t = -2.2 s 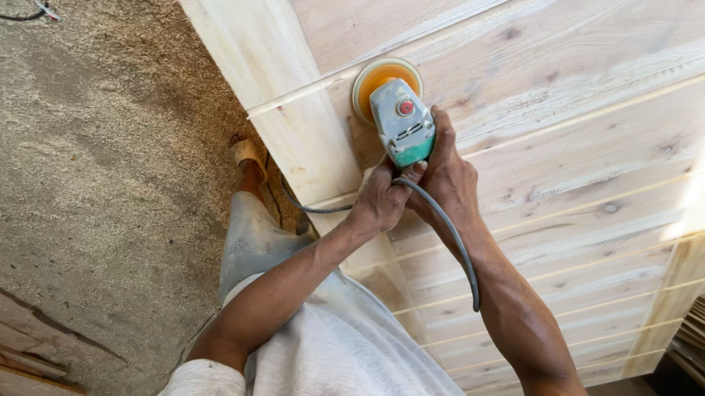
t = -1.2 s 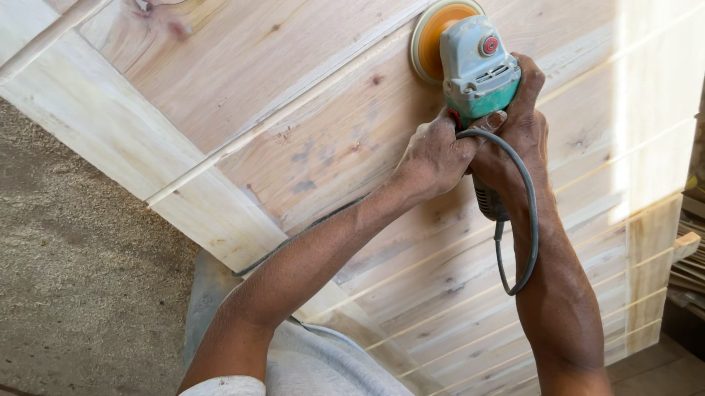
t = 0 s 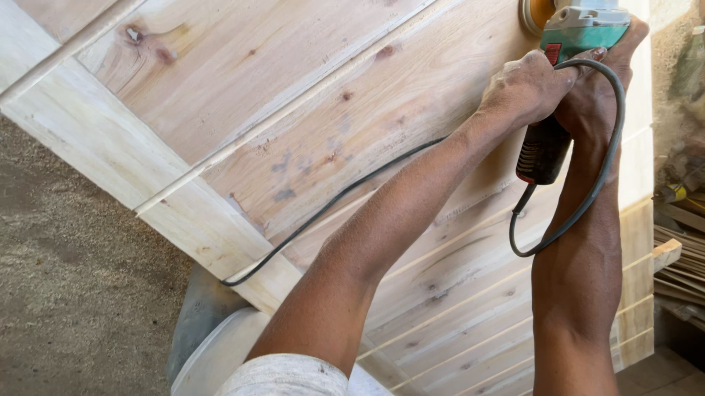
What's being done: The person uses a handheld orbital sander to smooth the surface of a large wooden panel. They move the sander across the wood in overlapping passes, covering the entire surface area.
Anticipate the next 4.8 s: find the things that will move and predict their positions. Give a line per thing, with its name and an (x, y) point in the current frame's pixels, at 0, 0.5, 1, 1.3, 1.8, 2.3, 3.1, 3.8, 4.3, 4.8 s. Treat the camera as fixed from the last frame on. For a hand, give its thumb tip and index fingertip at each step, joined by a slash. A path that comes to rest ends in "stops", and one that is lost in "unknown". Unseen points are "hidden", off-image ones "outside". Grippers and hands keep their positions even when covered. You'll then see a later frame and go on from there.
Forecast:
grey and teal corded sander with orange disc: (578, 27) (450, 114) (320, 192) (253, 230) (265, 244) (224, 258) (249, 281) (379, 187) (479, 118) (554, 62)
left hand: (577, 67)/(544, 84) (459, 147)/(433, 144) (326, 232)/(324, 219) (263, 268)/(272, 249) (270, 283)/(276, 262) (235, 296)/(252, 276) (262, 315)/(268, 298) (393, 224)/(385, 217) (480, 159)/(464, 160) (563, 99)/(530, 124)
right hand: (562, 60)/(608, 33) (427, 144)/(473, 114) (320, 219)/(343, 191) (256, 253)/(273, 221) (262, 267)/(277, 242) (226, 284)/(240, 253) (239, 305)/(257, 280) (375, 213)/(403, 178) (469, 145)/(508, 112) (541, 93)/(587, 64)

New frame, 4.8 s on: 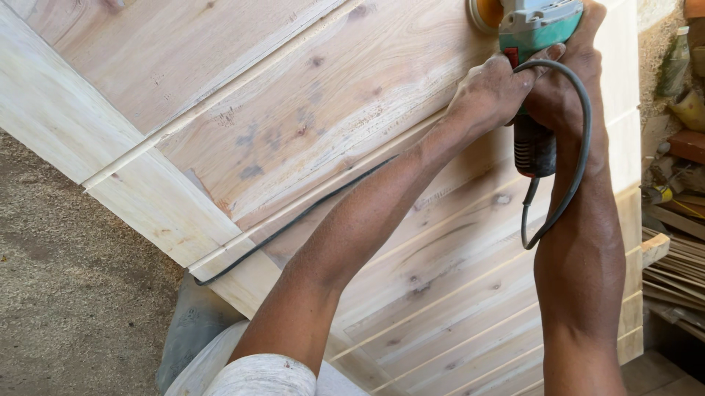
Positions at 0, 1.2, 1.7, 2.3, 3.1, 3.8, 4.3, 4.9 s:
grey and teal corded sander with orange disc: (535, 20) (274, 179) (247, 235) (317, 178) (448, 105) (567, 43) (540, 47) (282, 186)
left hand: (544, 60)/(511, 93) (292, 222)/(297, 204) (276, 266)/(286, 271) (340, 215)/(343, 212) (468, 145)/(450, 157) (563, 90)/(538, 102) (541, 80)/(507, 105) (304, 230)/(310, 238)
right hand: (522, 57)/(570, 22) (283, 227)/(307, 167) (274, 264)/(275, 211) (321, 220)/(345, 160) (436, 147)/(483, 90) (553, 79)/(604, 44) (527, 81)/(575, 46) (304, 227)/(323, 171)

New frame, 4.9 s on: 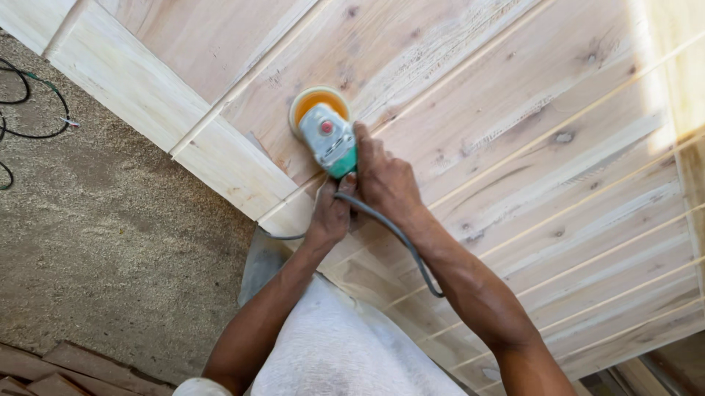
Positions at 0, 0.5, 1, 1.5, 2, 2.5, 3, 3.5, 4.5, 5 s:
grey and teal corded sander with orange disc: (328, 140) (313, 211) (420, 155) (508, 95) (615, 26) (613, 43) (412, 172) (314, 244) (352, 240) (314, 255)
left hand: (352, 179)/(358, 189) (339, 241)/(345, 248) (439, 192)/(434, 196) (525, 135)/(506, 139) (599, 75)/(583, 82) (602, 82)/(574, 89) (404, 211)/(402, 191) (318, 278)/(326, 262) (349, 273)/(350, 261) (320, 289)/(328, 277)
right hand: (351, 176)/(364, 120) (337, 241)/(343, 192) (423, 191)/(454, 143) (494, 134)/(545, 82) (600, 63)/(655, 21) (596, 78)/(643, 50) (401, 195)/(432, 174) (316, 266)/(333, 239) (348, 259)/(368, 241) (320, 276)/(333, 253)

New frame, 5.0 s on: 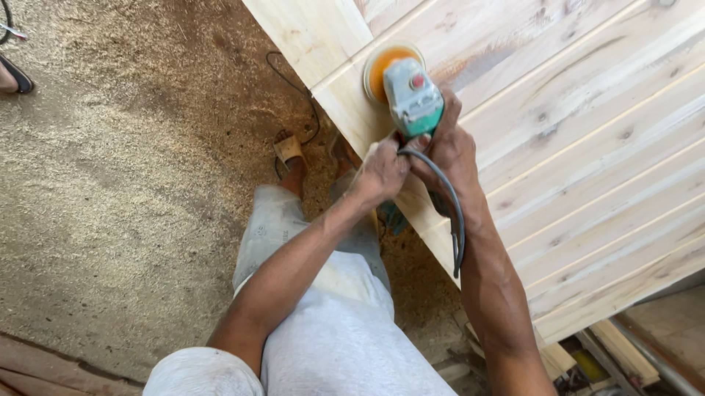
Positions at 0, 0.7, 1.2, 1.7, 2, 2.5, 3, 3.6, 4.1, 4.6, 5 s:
grey and teal corded sander with orange disc: (413, 99) (476, 50) (455, 69) (540, 6) outside outside outside outside outside (514, 58) (462, 99)
left hand: (425, 137)/(417, 141) (482, 96)/(468, 101) (478, 104)/(468, 117) (566, 43)/(543, 55) (621, 7)/(582, 29) outside outside outside (658, 12)/(616, 23) (533, 90)/(512, 92) (491, 130)/(482, 128)
right hand: (413, 133)/(445, 88) (470, 89)/(508, 37) (463, 102)/(495, 45) (537, 54)/outside (583, 16)/outside outside outside outside (627, 7)/outside (504, 102)/(548, 32) (474, 132)/(497, 71)

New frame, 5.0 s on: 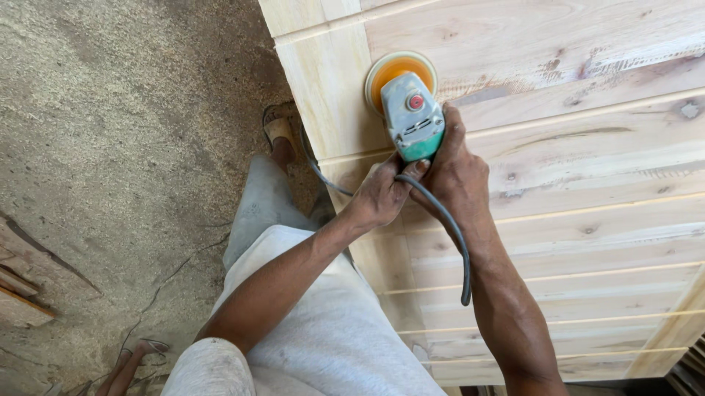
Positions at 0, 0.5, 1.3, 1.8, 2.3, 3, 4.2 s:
grey and teal corded sander with orange disc: (412, 118) (433, 143) (394, 144) (489, 131) (568, 110) (699, 79) outside
left hand: (423, 163)/(426, 158) (444, 187)/(440, 180) (410, 187)/(407, 189) (501, 176)/(490, 170) (576, 159)/(544, 158) (695, 132)/(633, 138) outside
right hand: (412, 159)/(457, 102) (427, 179)/(475, 134) (402, 179)/(438, 134) (472, 167)/(535, 126) (531, 148)/(617, 107) (648, 116)/outside outside

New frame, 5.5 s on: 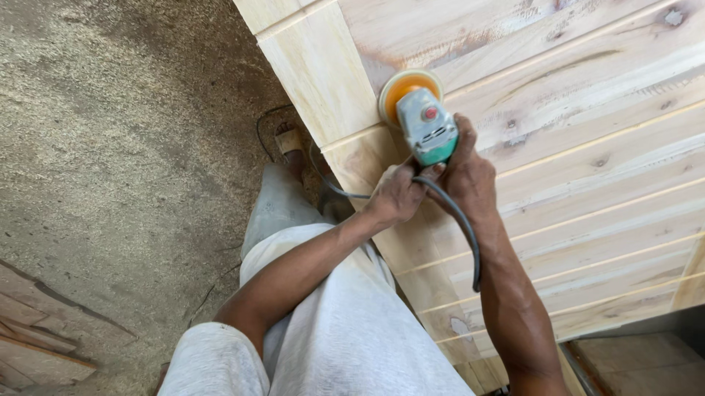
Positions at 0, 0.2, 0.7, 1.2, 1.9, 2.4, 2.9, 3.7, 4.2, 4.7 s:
grey and teal corded sander with orange disc: (426, 128) (468, 112) (417, 132) (557, 66) outside outside (689, 14) (395, 163) (467, 152) (580, 105)
left hand: (441, 168)/(435, 164) (470, 155)/(456, 152) (437, 170)/(430, 173) (572, 107)/(546, 111) outside/(677, 46) outside (670, 54)/(633, 59) (399, 197)/(393, 193) (467, 189)/(456, 183) (584, 146)/(553, 148)
right hand: (424, 160)/(465, 113) (451, 148)/(499, 107) (424, 165)/(459, 120) (546, 99)/(607, 53) outside outside (667, 49)/outside (384, 193)/(425, 161) (452, 180)/(496, 150) (556, 138)/(614, 103)

